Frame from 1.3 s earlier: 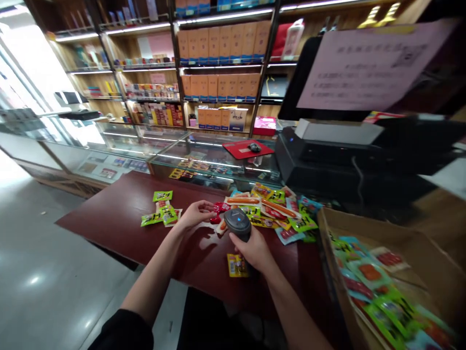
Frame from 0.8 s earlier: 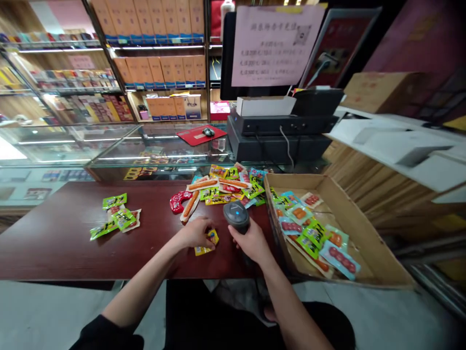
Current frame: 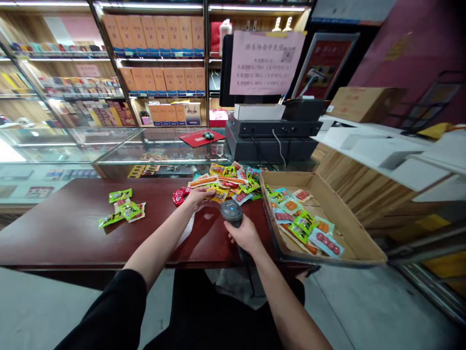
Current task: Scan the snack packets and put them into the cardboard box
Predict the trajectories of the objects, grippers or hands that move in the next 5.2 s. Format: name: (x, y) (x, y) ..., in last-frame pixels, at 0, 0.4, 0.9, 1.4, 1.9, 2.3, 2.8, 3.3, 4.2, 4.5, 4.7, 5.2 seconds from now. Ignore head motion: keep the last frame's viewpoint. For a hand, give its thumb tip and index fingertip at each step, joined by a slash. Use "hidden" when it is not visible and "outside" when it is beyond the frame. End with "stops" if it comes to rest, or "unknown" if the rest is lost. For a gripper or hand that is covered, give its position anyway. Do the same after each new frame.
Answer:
gray barcode scanner: (232, 213) (233, 209) (225, 206) (171, 206) (184, 204) (220, 207) (246, 214) (239, 214) (240, 197) (241, 196) (234, 197) (190, 196)
small yellow snack packet: (218, 193) (214, 195) (205, 193) (132, 196) hidden hidden hidden hidden hidden hidden hidden hidden
long yellow sausage packet: (189, 201) (189, 201) (189, 201) (189, 201) (189, 201) (189, 201) (190, 204) (197, 210) (226, 197) (226, 197) (215, 194) (143, 200)
left hand: (217, 192)/(214, 190) (216, 193)/(212, 191) (208, 192)/(204, 190) (131, 188)/(130, 188) (154, 189)/(152, 191) (195, 189)/(191, 188) (202, 196)/(199, 191) (204, 203)/(201, 201) (229, 195)/(225, 188) (231, 195)/(228, 189) (219, 194)/(216, 189) (145, 195)/(143, 192)
right hand: (225, 222)/(229, 220) (226, 219)/(229, 216) (218, 215)/(223, 214) (165, 217)/(170, 213) (178, 216)/(182, 211) (214, 217)/(217, 213) (240, 222)/(242, 219) (233, 224)/(236, 220) (232, 206)/(236, 203) (233, 205)/(237, 202) (225, 205)/(229, 203) (184, 207)/(188, 203)

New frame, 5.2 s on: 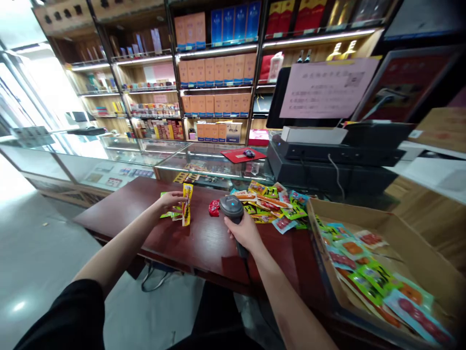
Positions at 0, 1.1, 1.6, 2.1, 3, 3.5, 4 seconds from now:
gray barcode scanner: (232, 209) (290, 232) (282, 235) (292, 237) (236, 196) (243, 181) (261, 183)
long yellow sausage packet: (187, 204) (188, 215) stops
green packet with orange snack: hidden (251, 208) (252, 206) (268, 208) (202, 194) (193, 194) (193, 194)
red curved sausage packet: (214, 207) (214, 207) (214, 207) (214, 207) (214, 207) (214, 207) (240, 174)
left hand: (191, 199)/(188, 196) (250, 217)/(250, 211) (260, 209)/(254, 203) (275, 210)/(269, 204) (206, 189)/(202, 189) (215, 201)/(213, 196) (241, 177)/(235, 176)
right hand: (225, 218)/(228, 216) (281, 240)/(284, 240) (273, 243)/(277, 242) (283, 245)/(286, 244) (230, 204)/(233, 204) (237, 188)/(239, 191) (254, 188)/(255, 189)

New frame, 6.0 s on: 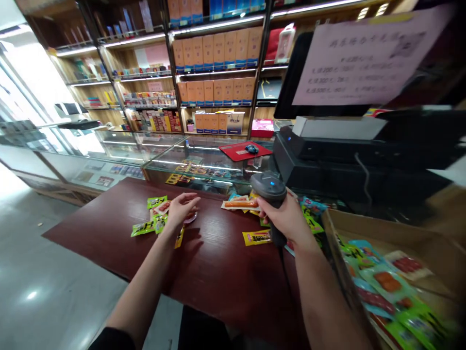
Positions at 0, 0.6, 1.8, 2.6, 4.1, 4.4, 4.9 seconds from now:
gray barcode scanner: (269, 191) (345, 271) (315, 247) (426, 286) (353, 279) (325, 268) (304, 261)
long yellow sausage packet: (258, 236) (274, 235) (279, 227) (312, 237) outside stops
light blue snack packet: (296, 247) (296, 247) hidden hidden (296, 233) (275, 232) (265, 220)
left hand: (201, 198)/(197, 196) (273, 242)/(270, 240) (287, 237)/(269, 225) (331, 248)/(309, 233) (303, 255)/(301, 246) (281, 240)/(278, 237) (264, 223)/(262, 217)
right hand: (256, 199)/(259, 201) (327, 280)/(328, 275) (301, 259)/(303, 257) (389, 291)/(381, 291) (329, 284)/(334, 279) (306, 274)/(312, 273) (282, 266)/(290, 275)

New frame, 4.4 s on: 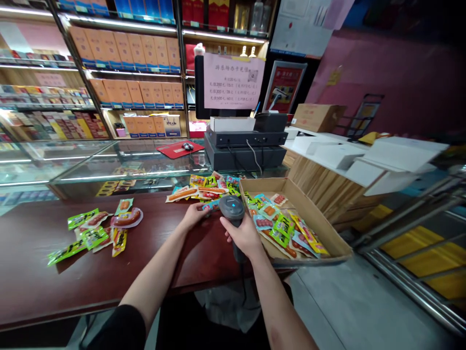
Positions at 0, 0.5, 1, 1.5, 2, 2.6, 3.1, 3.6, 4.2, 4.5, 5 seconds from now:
gray barcode scanner: (232, 210) (221, 212) (214, 208) (209, 206) (214, 206) (334, 233) (267, 216) (217, 203) (210, 198) (214, 198) (214, 195)
light blue snack packet: (210, 205) (199, 197) (199, 202) (198, 200) (201, 200) (285, 240) stops
long yellow sausage packet: (182, 194) (182, 194) (182, 194) (182, 194) (182, 194) (182, 194) (182, 194) (188, 192) (184, 203) (196, 197) (202, 197)
left hand: (213, 208)/(212, 208) (196, 198)/(196, 195) (198, 197)/(198, 194) (201, 200)/(198, 194) (203, 200)/(200, 194) (293, 211)/(288, 200) (226, 191)/(223, 186) (188, 197)/(189, 189) (186, 194)/(187, 193) (196, 190)/(192, 190) (201, 192)/(196, 191)
right hand: (221, 218)/(227, 217) (209, 220)/(216, 225) (204, 216)/(210, 219) (202, 216)/(204, 216) (205, 215)/(210, 216) (310, 231)/(312, 241) (254, 223)/(257, 227) (208, 210)/(214, 203) (201, 205)/(207, 206) (204, 204)/(210, 206) (205, 202)/(210, 207)

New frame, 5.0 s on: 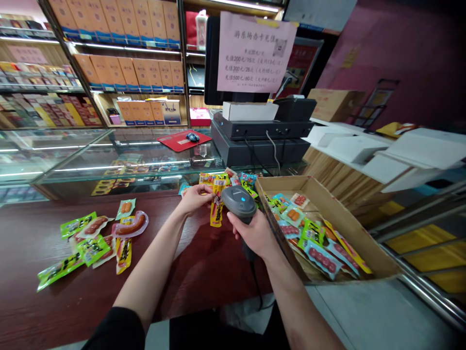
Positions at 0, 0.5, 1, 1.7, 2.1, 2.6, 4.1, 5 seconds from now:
gray barcode scanner: (239, 204) (248, 206) (344, 225) (378, 248) (281, 218) (266, 208) (254, 197) (360, 232)
long yellow sausage packet: (218, 201) (218, 202) (262, 191) (313, 225) (345, 246) (345, 246) (345, 246) hidden
long yellow sausage packet: (226, 189) (226, 189) (226, 189) (226, 189) (226, 189) (230, 190) (224, 193) (255, 204)
left hand: (218, 196)/(212, 195) (220, 195)/(213, 194) (273, 184)/(258, 181) (304, 197)/(288, 193) (228, 186)/(223, 185) (217, 197)/(228, 186) (227, 202)/(226, 196) (277, 213)/(267, 207)
right hand: (228, 214)/(233, 219) (235, 215)/(241, 219) (326, 231)/(321, 241) (354, 250)/(348, 259) (266, 227)/(269, 235) (253, 214)/(256, 221) (240, 207)/(243, 214) (339, 235)/(334, 246)

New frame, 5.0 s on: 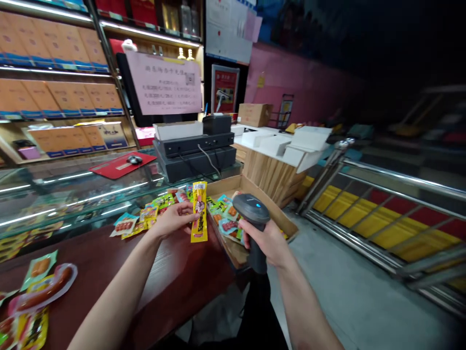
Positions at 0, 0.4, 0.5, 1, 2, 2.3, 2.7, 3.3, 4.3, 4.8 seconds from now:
gray barcode scanner: (251, 213) (315, 231) (323, 233) (266, 227) (172, 218) (178, 221) (179, 225) (177, 224) (287, 222) (277, 228)
long yellow sausage packet: (199, 211) (258, 210) (272, 228) (264, 229) (264, 229) (264, 229) (264, 229) (264, 229) (264, 229) hidden
left hand: (202, 217)/(199, 212) (262, 211)/(254, 206) (270, 213)/(262, 208) (181, 212)/(178, 208) (152, 219)/(150, 217) (155, 222)/(152, 222) (148, 210)/(146, 207) (153, 212)/(146, 211) (248, 210)/(238, 206) (237, 211)/(229, 208)
right hand: (238, 220)/(242, 229) (301, 231)/(297, 240) (308, 234)/(303, 244) unknown

